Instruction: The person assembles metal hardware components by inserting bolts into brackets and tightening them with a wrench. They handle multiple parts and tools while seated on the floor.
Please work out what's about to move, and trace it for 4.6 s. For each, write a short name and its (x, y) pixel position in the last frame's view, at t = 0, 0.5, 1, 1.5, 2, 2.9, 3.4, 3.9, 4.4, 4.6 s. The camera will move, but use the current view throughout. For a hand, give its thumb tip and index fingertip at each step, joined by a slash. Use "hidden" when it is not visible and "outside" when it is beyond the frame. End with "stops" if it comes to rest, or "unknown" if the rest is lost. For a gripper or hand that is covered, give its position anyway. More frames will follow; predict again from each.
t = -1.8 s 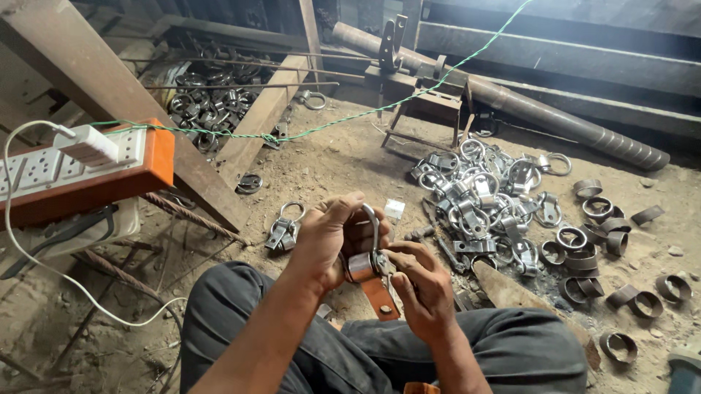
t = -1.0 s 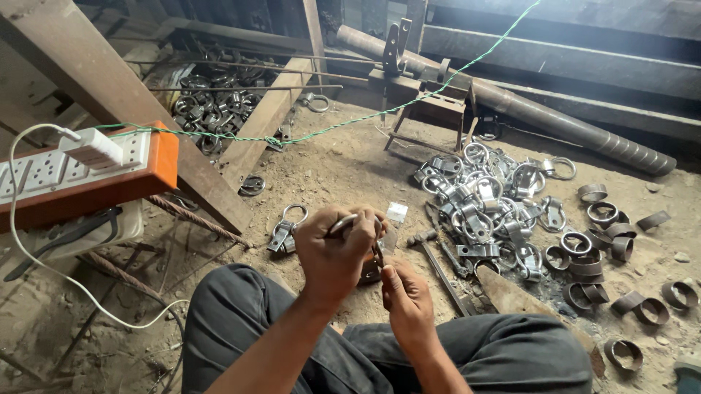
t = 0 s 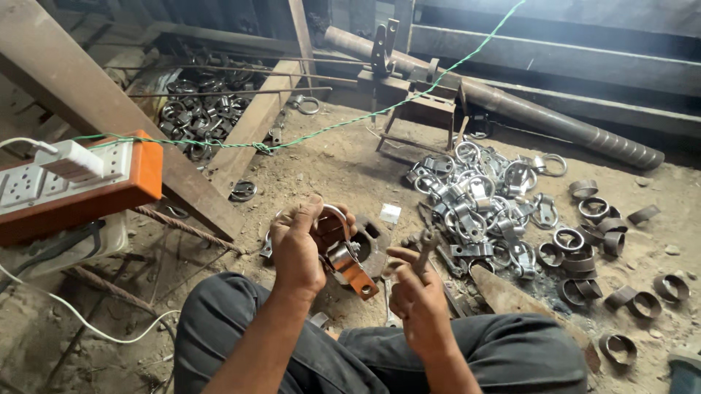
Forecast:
steel ring with folded bracket: (342, 254) (357, 262) (363, 264) (379, 309) hidden hidden hidden hidden hidden hidden
steel ring with folded bracket: (268, 244) (268, 244) (268, 244) (268, 244) (268, 244) (291, 227) (282, 232) (308, 247) (352, 273) (349, 286)
dark open-end wrench: (424, 253) (408, 260) (421, 264) (426, 269) (438, 260) (381, 261) (385, 260) (389, 258) stops
left hand: (315, 201)/(335, 211) (340, 213)/(360, 222) (352, 246)/(358, 260) (391, 249)/(418, 261) (380, 244)/(394, 248) (286, 240)/(277, 231) (289, 236)/(275, 238) unknown
right hand: (400, 273)/(391, 254) (378, 273)/(378, 253) (416, 289)/(385, 262) (410, 284)/(395, 266) (425, 270)/(411, 254) (368, 273)/(368, 276) unknown

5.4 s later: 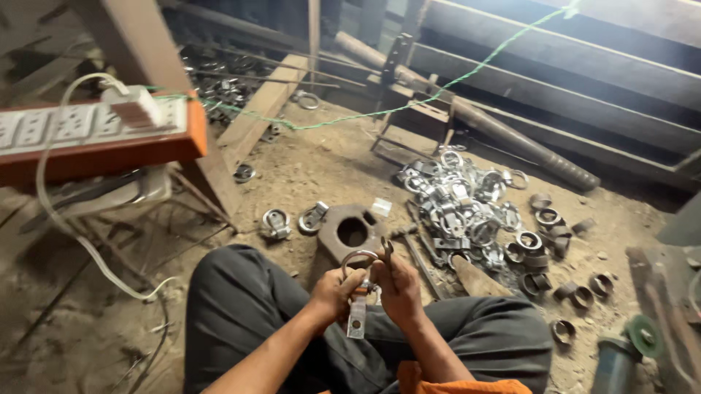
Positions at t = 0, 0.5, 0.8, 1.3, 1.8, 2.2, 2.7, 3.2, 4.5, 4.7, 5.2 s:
steel ring with folded bracket: (358, 292) (358, 278) (350, 266) (358, 256) (360, 273) (358, 284) (326, 234) (311, 233) (343, 238) (340, 257) (343, 258)
dark open-end wrench: (387, 255) (402, 249) (392, 246) (393, 244) (389, 247) (391, 243) (357, 260) (355, 262) hidden hidden (369, 260)
left hand: (361, 272)/(365, 285) (367, 316)/(367, 259) (366, 288)/(359, 261) (365, 262)/(362, 261) (365, 270)/(364, 282) (364, 248)/(371, 267) (320, 208)/(327, 232) (317, 211)/(326, 227) (355, 246)/(345, 256) (331, 238)/(327, 250) (321, 229)/(328, 251)
right hand: (379, 263)/(373, 259) (393, 252)/(382, 256) (383, 255)/(371, 260) (393, 256)/(379, 266) (376, 261)/(374, 272) (379, 257)/(372, 268) (369, 270)/(366, 286) (357, 267)/(363, 278) unknown

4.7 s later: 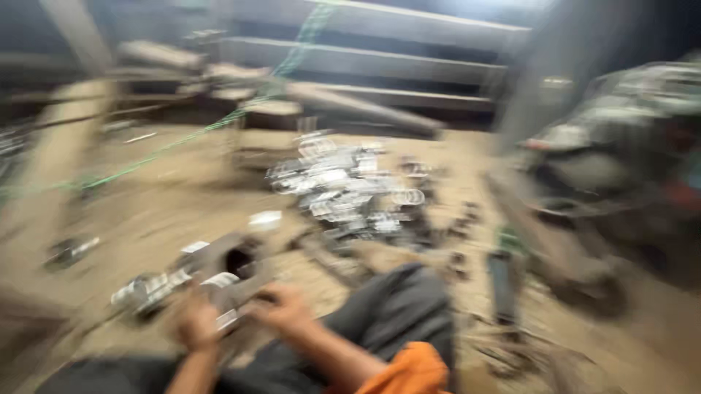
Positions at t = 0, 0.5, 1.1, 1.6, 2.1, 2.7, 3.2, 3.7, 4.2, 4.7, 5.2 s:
steel ring with folded bracket: (222, 300) (221, 307) (225, 313) (213, 343) outside outside outside (305, 371) (274, 330) (246, 291) (235, 285)
dark open-end wrench: hidden (247, 296) (253, 305) (249, 337) outside outside outside (350, 388) (351, 334) (322, 319) (289, 312)
left hand: (218, 271)/(221, 285) (182, 282)/(205, 301) (189, 289)/(214, 302) (168, 323)/(197, 329) (138, 392)/(192, 384) (204, 393)/(247, 392) (249, 376)/(283, 372) (257, 349)/(285, 355) (234, 300)/(252, 324) (214, 272)/(232, 283) (212, 274)/(226, 286)
right hand: (242, 312)/(242, 302) (244, 311)/(250, 313) (246, 320)/(251, 317) (241, 349)/(246, 336) outside/(270, 390) outside (333, 393)/(336, 387) (330, 382)/(328, 373) (334, 340)/(328, 330) (321, 336)/(316, 338) (298, 322)/(300, 312)

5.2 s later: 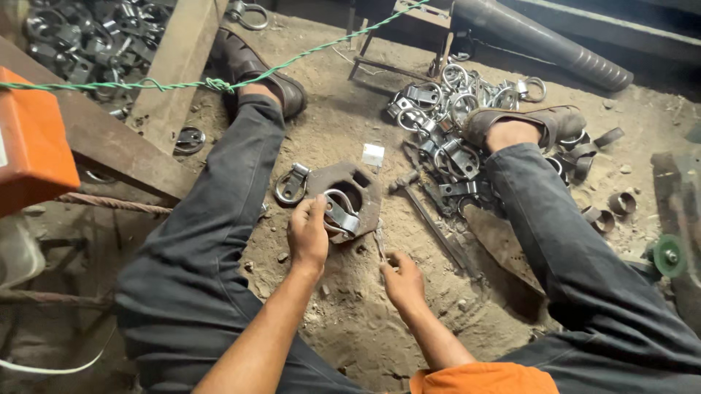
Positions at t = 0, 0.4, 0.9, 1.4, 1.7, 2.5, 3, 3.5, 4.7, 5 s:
steel ring with folded bracket: (340, 214) (347, 212) (377, 231) (351, 246) (346, 228) (353, 235) stops
dark open-end wrench: (384, 258) (401, 242) stops
silver open-end wrench: (379, 241) (379, 241) (379, 241) (379, 241) (379, 241) (396, 250) (440, 234) (373, 254) (440, 223) (411, 230)
left hand: (320, 196)/(329, 212) (329, 200)/(339, 211) (357, 228)/(362, 227) (344, 260)/(340, 255) (337, 239)/(332, 229) (335, 238)/(342, 232) (330, 233)/(342, 236) (339, 235)/(344, 231) (340, 242)/(341, 232) (340, 241)/(339, 231)
right hand: (383, 266)/(385, 255) (399, 257)/(405, 246) (395, 245)/(389, 230) (400, 250)/(395, 243) (409, 256)/(411, 258) (406, 259)/(402, 269) (410, 255)/(401, 254) (385, 265)/(385, 270) (422, 262)/(413, 259) (408, 267)/(403, 271)

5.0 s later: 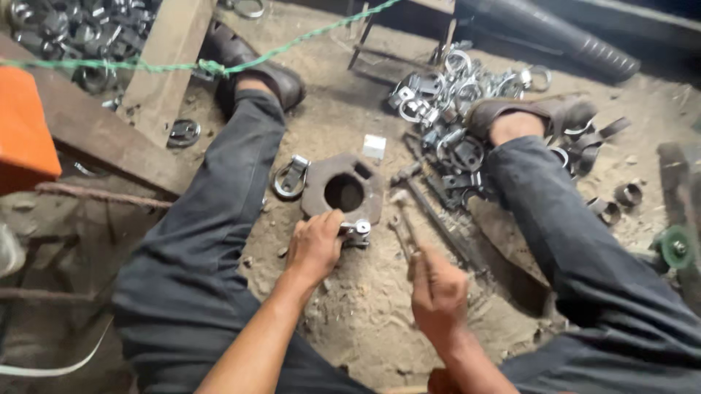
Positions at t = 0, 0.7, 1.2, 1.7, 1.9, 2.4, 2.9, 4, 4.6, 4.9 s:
steel ring with folded bracket: (354, 231) (367, 250) (384, 260) (380, 249) (388, 253) (400, 252) (399, 260) (400, 256) (406, 254) (400, 254)
silver open-end wrench: (411, 224) (402, 245) (404, 256) (407, 269) (407, 269) hidden hidden hidden hidden hidden
left hand: (339, 238)/(337, 227) (361, 241)/(365, 242) (375, 245)/(386, 247) (367, 235)/(380, 239) (372, 240)/(385, 243) (378, 241)/(389, 247) (381, 242)/(393, 249) (379, 241)/(384, 248) (375, 242)/(382, 245) (380, 245)/(386, 247)
right hand: (409, 262)/(403, 266) (406, 254)/(412, 237) (413, 246)/(394, 245) (376, 278)/(409, 227) (383, 267)/(413, 225) (433, 246)/(403, 242) (431, 246)/(399, 252) (400, 249)/(400, 247) (413, 250)/(397, 254) (399, 251)/(397, 253)

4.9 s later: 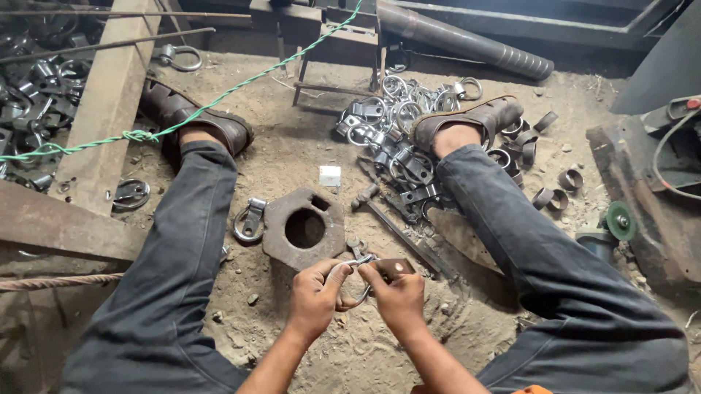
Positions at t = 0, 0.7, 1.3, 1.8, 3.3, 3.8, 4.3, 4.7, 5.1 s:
steel ring with folded bracket: (367, 274) (374, 270) (372, 277) (360, 293) (359, 269) (357, 263) (360, 285) (357, 278) (362, 279)
left hand: (345, 268)/(352, 269) (344, 269)/(351, 269) (343, 273)/(351, 272) (335, 269)/(341, 275) (350, 272)/(333, 284) (347, 269)/(330, 283) (350, 288)/(321, 288) (342, 280)/(320, 286) (339, 280)/(320, 292)
right hand: (365, 270)/(365, 272) (370, 273)/(364, 274) (370, 281)/(367, 273) (388, 276)/(350, 288) (361, 275)/(367, 249) (359, 270)/(368, 247) (394, 259)/(360, 271) (362, 282)/(360, 263) (382, 264)/(367, 261)

